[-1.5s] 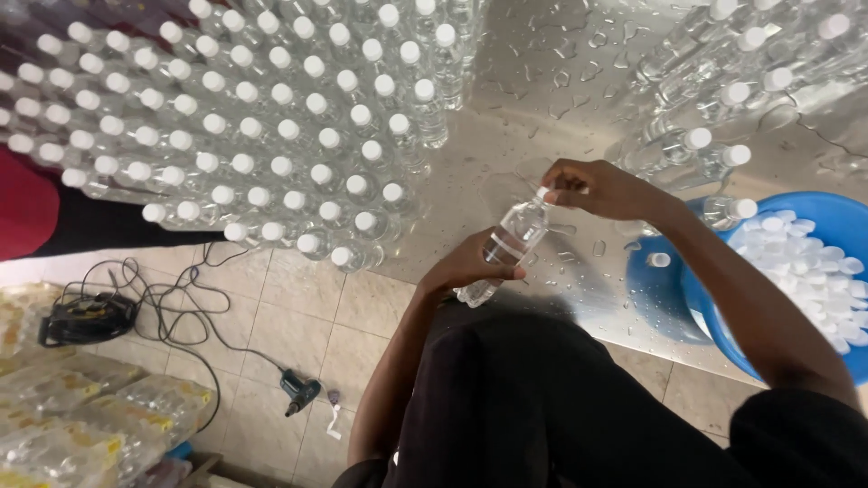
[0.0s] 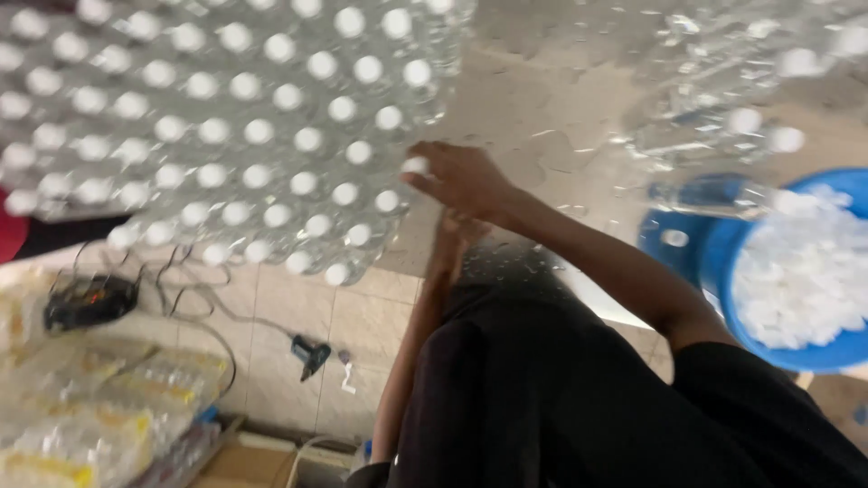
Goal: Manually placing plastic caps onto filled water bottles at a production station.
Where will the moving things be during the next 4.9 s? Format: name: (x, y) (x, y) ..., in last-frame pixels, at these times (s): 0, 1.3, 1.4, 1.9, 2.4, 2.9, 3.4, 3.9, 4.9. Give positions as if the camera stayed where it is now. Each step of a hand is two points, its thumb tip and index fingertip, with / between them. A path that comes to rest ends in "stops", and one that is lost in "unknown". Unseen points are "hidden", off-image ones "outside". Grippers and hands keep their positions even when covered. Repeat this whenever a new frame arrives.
clear water bottle with white cap: (431, 194) (407, 175) stops
clear water bottle with white cap: (692, 133) (510, 213) (500, 209) (529, 231) (542, 224) (544, 220) (563, 239) (563, 220) (451, 152)
left hand: (479, 206)/(457, 182) (536, 234)/(506, 207) (532, 232)/(504, 208) (550, 267)/(527, 221) (540, 266)/(521, 225) (537, 247)/(529, 201) (547, 300)/(543, 247) (560, 265)/(553, 243) (501, 231)/(477, 195)
right hand: (407, 175)/(411, 152) (580, 162)/(583, 143) (572, 171)/(575, 153) (564, 185)/(548, 164) (595, 195)/(582, 181) (605, 173)/(615, 221) (616, 203)/(625, 197) (600, 174)/(609, 197) (439, 139)/(442, 107)

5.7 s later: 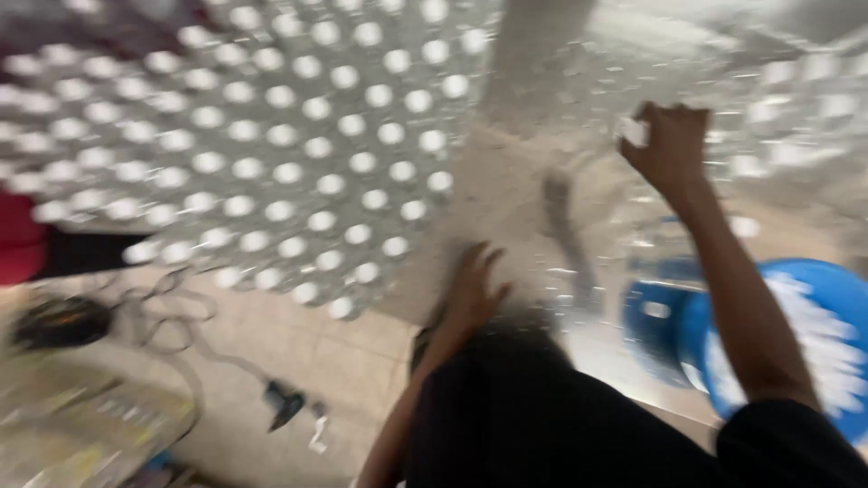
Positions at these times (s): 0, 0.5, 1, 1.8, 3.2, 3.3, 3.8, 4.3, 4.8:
clear water bottle with white cap: (610, 152) (483, 297) (507, 293) (532, 341) (549, 362) (546, 349) (529, 301) (474, 176) (447, 173)
left hand: (511, 285)/(502, 252) (516, 305)/(502, 264) (536, 300)/(527, 262) (530, 366)/(548, 332) (529, 393)/(562, 359) (528, 382)/(554, 362) (525, 310)/(537, 281) (503, 269)/(483, 221) (510, 290)/(500, 254)
right hand: (623, 133)/(641, 122) (538, 223)/(544, 201) (571, 243)/(570, 213) (607, 283)/(633, 285) (628, 333)/(623, 298) (623, 322)/(620, 304) (565, 280)/(572, 299) (471, 157)/(489, 144) (664, 103)/(689, 95)

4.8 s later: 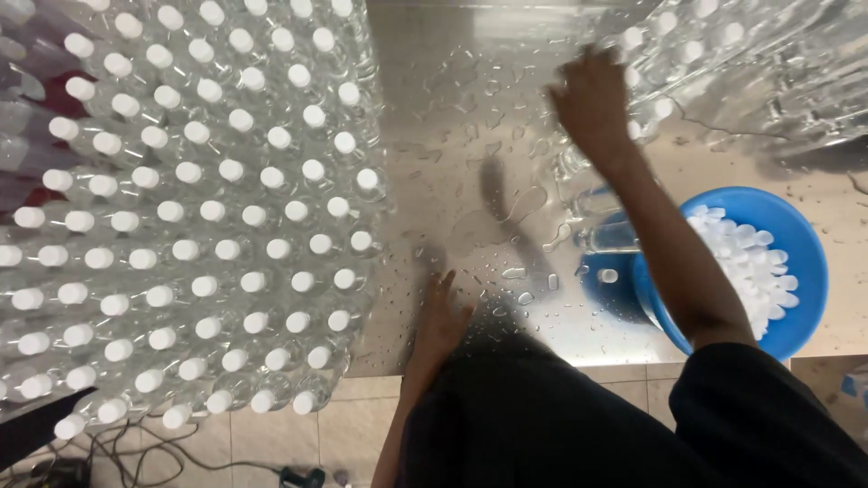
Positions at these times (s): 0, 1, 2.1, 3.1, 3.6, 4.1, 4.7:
clear water bottle with white cap: (586, 108) (475, 329) (465, 309) hidden hidden hidden hidden
clear water bottle with white cap: hidden hidden hidden (600, 75) (568, 100) (475, 281) (535, 316)
left hand: (473, 303)/(452, 270) (497, 362)/(482, 303) (464, 310)/(467, 278) (491, 286)/(467, 248) (489, 297)/(472, 262) (492, 320)/(465, 255) (537, 360)/(526, 292)
right hand: (547, 88)/(566, 75) (508, 292)/(500, 268) (494, 288)/(501, 294) (424, 71)/(428, 46) (578, 65)/(596, 48) (498, 252)/(491, 231) (577, 270)/(576, 262)

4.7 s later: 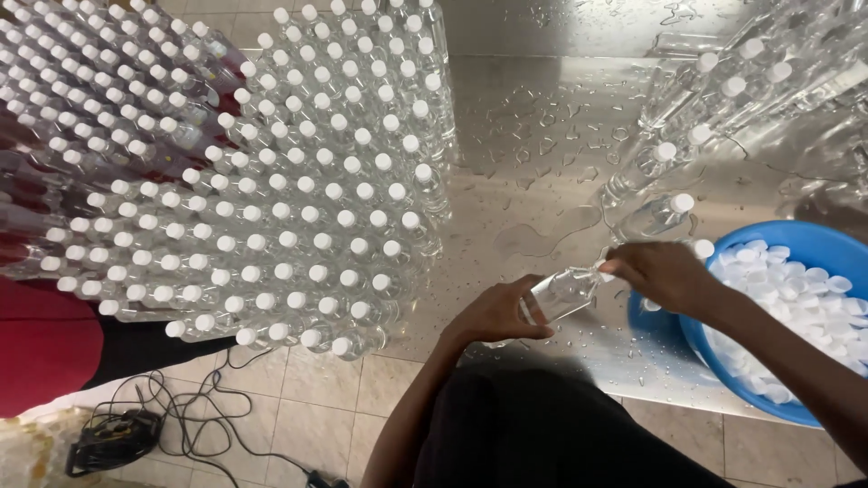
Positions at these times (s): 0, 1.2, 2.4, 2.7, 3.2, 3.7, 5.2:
clear water bottle with white cap: (556, 297) (527, 304) (462, 47) hidden hidden hidden hidden
clear water bottle with white cap: (635, 176) (635, 176) (635, 176) (635, 176) (562, 228) (505, 289) (522, 324)
left hand: (551, 335)/(553, 280) (530, 308)/(531, 284) (494, 288)/(477, 258) (494, 315)/(480, 284) (520, 327)/(505, 277) (525, 309)/(523, 290) (534, 353)/(537, 314)
right hand: (604, 263)/(609, 263) (553, 291)/(569, 301) (488, 32)/(511, 39) (650, 133)/(671, 140) (580, 202)/(598, 181) (535, 235)/(525, 223) (572, 264)/(552, 261)

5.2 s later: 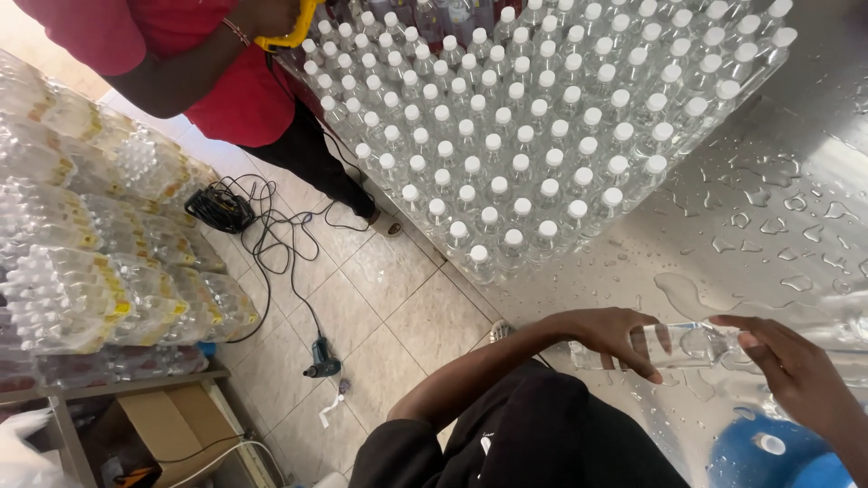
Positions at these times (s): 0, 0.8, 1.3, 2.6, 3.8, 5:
clear water bottle with white cap: (665, 346) (678, 339) (663, 372) (501, 307) (504, 296) (504, 296)
clear water bottle with white cap: (821, 412) (821, 412) (821, 412) (821, 412) (715, 416) (680, 405)
left hand: (655, 377)/(665, 352) (658, 377)/(665, 325) (629, 395)/(665, 371) (509, 336)/(479, 309) (701, 456)/(716, 368) (666, 446)/(676, 408)
right hand: (744, 335)/(715, 319) (762, 359)/(747, 322) (745, 396)/(747, 363) (501, 311)/(511, 287) (777, 431)/(785, 403) (769, 395)/(739, 411)

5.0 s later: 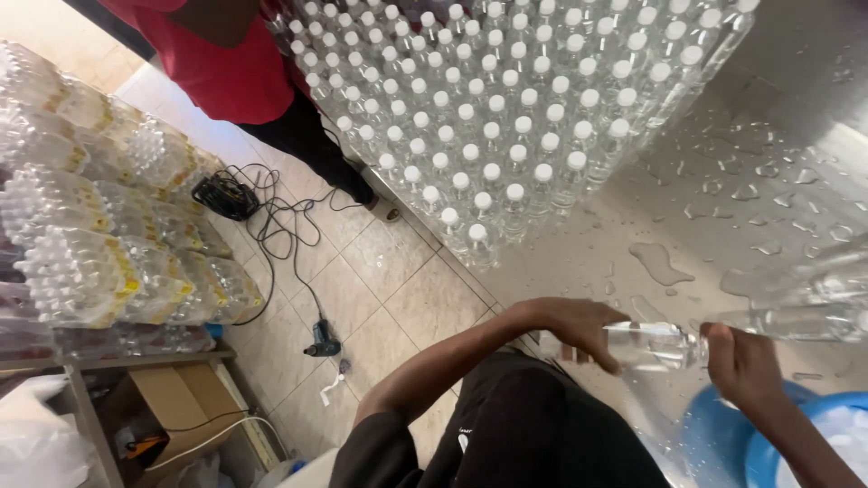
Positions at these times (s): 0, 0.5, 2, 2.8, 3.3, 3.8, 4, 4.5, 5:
clear water bottle with white cap: (640, 344) (606, 297) hidden hidden hidden hidden hidden hidden hidden
clear water bottle with white cap: (800, 323) (800, 323) (676, 309) (617, 286) (643, 295) (655, 320) (648, 342) (620, 328) (544, 275)
left hand: (614, 371)/(632, 343) (592, 324)/(592, 272) (629, 340)/(642, 280) (630, 304)/(612, 299) (640, 325)/(638, 297) (634, 347)/(644, 320) (613, 357)/(647, 347) (609, 331)/(626, 304) (570, 273)/(542, 255)
right hand: (718, 326)/(695, 348) (634, 280)/(635, 287) (717, 303)/(741, 303) (688, 277)/(693, 267) (709, 286)/(700, 261) (716, 301)/(721, 317) (724, 358)/(733, 330) (669, 334)/(684, 350) (548, 258)/(560, 245)

